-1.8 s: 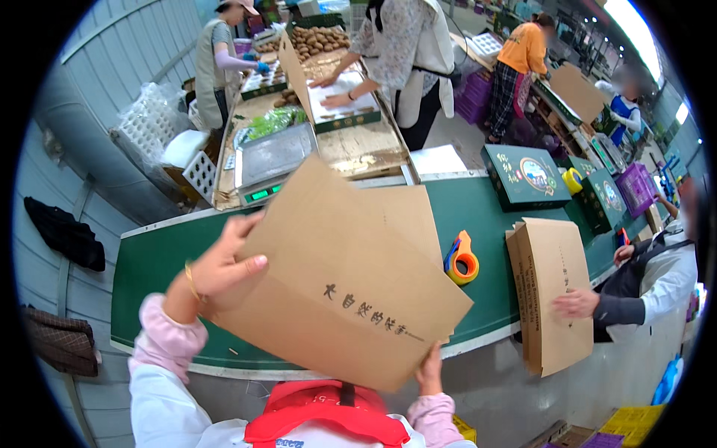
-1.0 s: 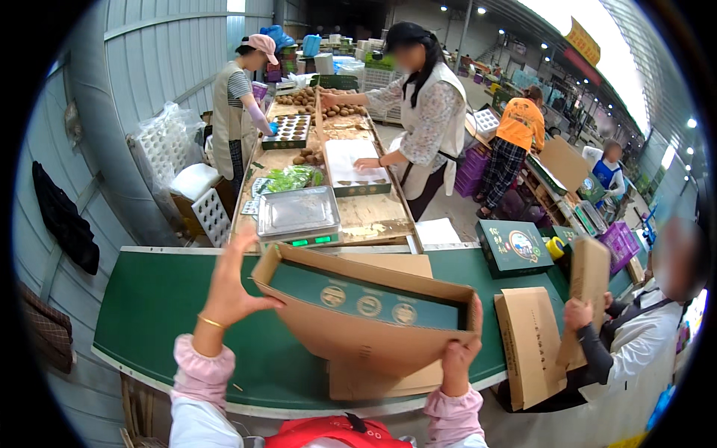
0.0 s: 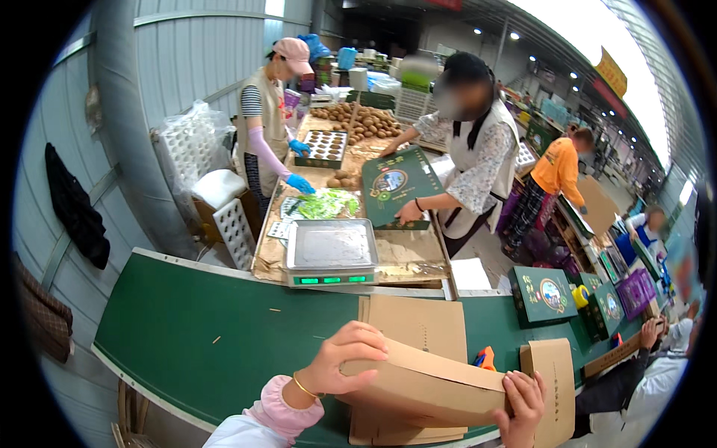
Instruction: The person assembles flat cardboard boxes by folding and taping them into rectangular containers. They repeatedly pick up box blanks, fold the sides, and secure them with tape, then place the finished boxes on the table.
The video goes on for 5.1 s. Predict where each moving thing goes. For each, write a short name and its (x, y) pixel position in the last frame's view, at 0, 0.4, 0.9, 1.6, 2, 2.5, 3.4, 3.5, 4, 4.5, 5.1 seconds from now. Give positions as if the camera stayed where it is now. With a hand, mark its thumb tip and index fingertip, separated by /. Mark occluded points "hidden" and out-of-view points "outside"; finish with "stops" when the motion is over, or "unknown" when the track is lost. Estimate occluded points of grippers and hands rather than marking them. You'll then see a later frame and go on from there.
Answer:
brown cardboard carton: (423, 386) (429, 401) (502, 373) (561, 393) (554, 390) (558, 391) (563, 393) stops
brown cardboard carton: (417, 327) (417, 327) (417, 327) (417, 327) (417, 327) (417, 327) (415, 372) (409, 370) (426, 363) (453, 392) (417, 397)
left hand: (377, 373)/(383, 355) (376, 394)/(386, 362) (356, 353)/(367, 353) (555, 345)/(538, 340) (540, 375)/(542, 355) (528, 408)/(536, 388) (363, 404)/(337, 389) (362, 400)/(341, 390) (347, 379)/(335, 361) (334, 291)/(331, 293) (343, 295)/(340, 297)
right hand: (498, 400)/(510, 378) (413, 410)/(439, 357) (542, 395)/(566, 365) outside (536, 447)/outside (546, 439)/(540, 446) (445, 418)/(452, 408) (440, 410)/(448, 401) (494, 383)/(495, 374) (547, 427)/(564, 394) outside/(509, 446)

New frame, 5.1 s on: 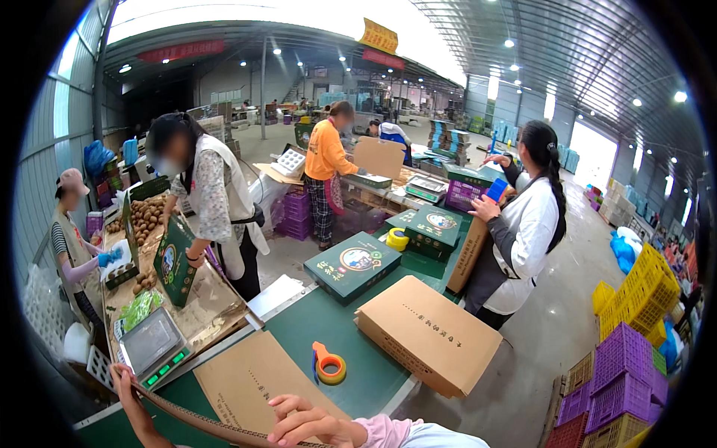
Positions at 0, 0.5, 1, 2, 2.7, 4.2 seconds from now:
brown cardboard carton: (213, 426) (203, 422) (205, 397) (203, 402) (186, 409) hidden
left hand: (118, 373)/(122, 376) (107, 405)/(116, 395) (135, 438)/(122, 410) outside/(166, 444) outside/(168, 432) (305, 280)/(305, 285)
right hand: outside/(279, 439) outside/(284, 419) (251, 370)/(237, 327) (258, 368)/(249, 353) (230, 430)/(181, 398) unknown

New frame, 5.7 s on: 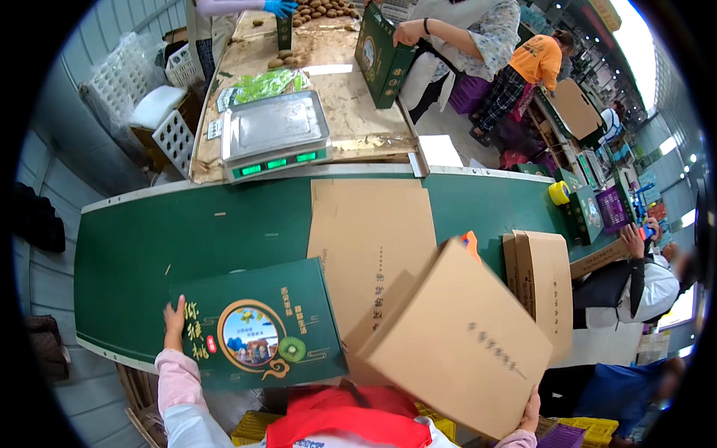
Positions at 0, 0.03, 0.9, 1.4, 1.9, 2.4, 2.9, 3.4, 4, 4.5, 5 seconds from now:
brown cardboard carton: (451, 345) (451, 345) (436, 365) (362, 353) (368, 336) (366, 311) (374, 311) (381, 299) (351, 263) (393, 351) (397, 326)
green kiwi gift box: (260, 325) (258, 324) (242, 290) (229, 259) (217, 276) hidden hidden hidden (562, 269) (492, 433) (452, 351)

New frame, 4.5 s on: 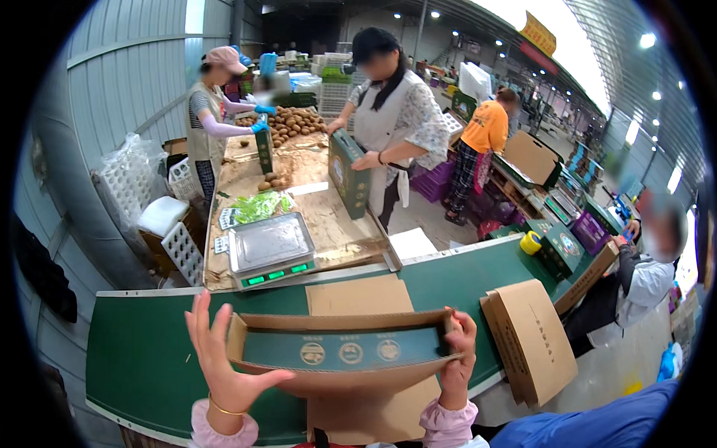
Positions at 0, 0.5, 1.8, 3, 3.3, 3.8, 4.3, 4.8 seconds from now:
brown cardboard carton: (342, 364) (350, 357) (445, 335) (541, 330) stops
brown cardboard carton: (361, 300) (361, 300) hidden (393, 362) (397, 362) (398, 361) (439, 337) (446, 352)
green kiwi gift box: (342, 349) (352, 338) hidden hidden hidden hidden hidden hidden
left hand: (302, 375)/(263, 317) (276, 350)/(277, 333) (349, 352)/(352, 344) (339, 393)/(314, 383) (360, 397)/(338, 387) (348, 360)/(343, 365) (325, 246)/(311, 237) (343, 231)/(324, 215)
right hand: (448, 365)/(448, 334) (449, 339)/(455, 312) (507, 365)/(532, 331) (440, 389)/(441, 377) (427, 372)/(441, 359) (449, 352)/(452, 354) (527, 339)/(520, 308) (510, 380)/(499, 339)

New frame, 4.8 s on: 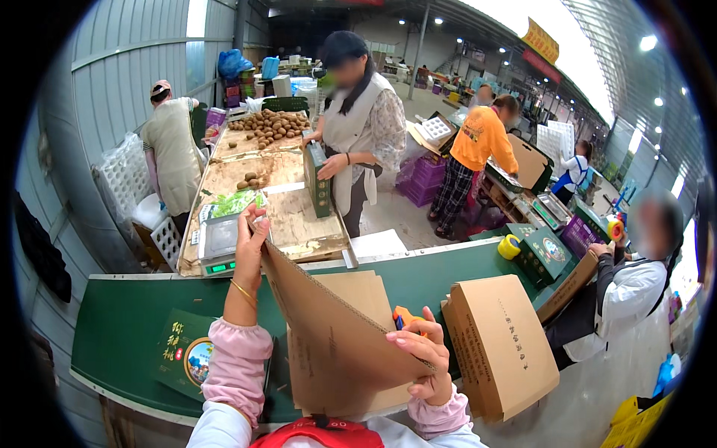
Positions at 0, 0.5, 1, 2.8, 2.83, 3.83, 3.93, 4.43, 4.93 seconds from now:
brown cardboard carton: (342, 342) (354, 338) (345, 358) (371, 395) (373, 398) outside outside (340, 447) outside
green kiwi gift box: (196, 358) (196, 358) (196, 358) (196, 358) (196, 358) (223, 340) (219, 334) (214, 326) (217, 358)
left hand: (264, 219)/(257, 205) (247, 306)/(272, 256) (267, 380)/(282, 360) (250, 417)/(251, 424) (250, 417)/(249, 426) (249, 318)/(258, 321) (241, 311)/(253, 316) (242, 309)/(253, 314) (267, 371)/(275, 367)
right hand: (405, 387)/(397, 338) (440, 322)/(459, 294) (476, 350)/(435, 328) (450, 385)/(458, 371) (450, 389)/(459, 376) outside unknown

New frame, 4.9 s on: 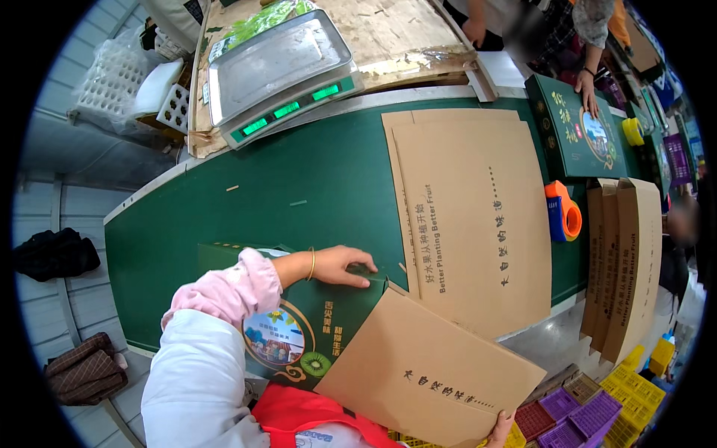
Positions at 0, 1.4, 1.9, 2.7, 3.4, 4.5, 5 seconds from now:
brown cardboard carton: (431, 375) (437, 364) (436, 350) (466, 312) (477, 302) (468, 316) (438, 224)
green kiwi gift box: (294, 325) (284, 332) (289, 317) (314, 300) (349, 287) (331, 281) hidden
left hand: (366, 287)/(374, 271) (376, 289)/(369, 290) (213, 272)/(206, 274) (233, 258)/(225, 255) (265, 225)/(266, 223) (301, 231)/(295, 214) unknown
right hand: (502, 409)/(510, 399) (515, 386)/(521, 373) (510, 381)/(517, 368) (548, 343)/(551, 331) (560, 318)/(560, 307) (551, 355)/(554, 342) (510, 270)/(490, 247)

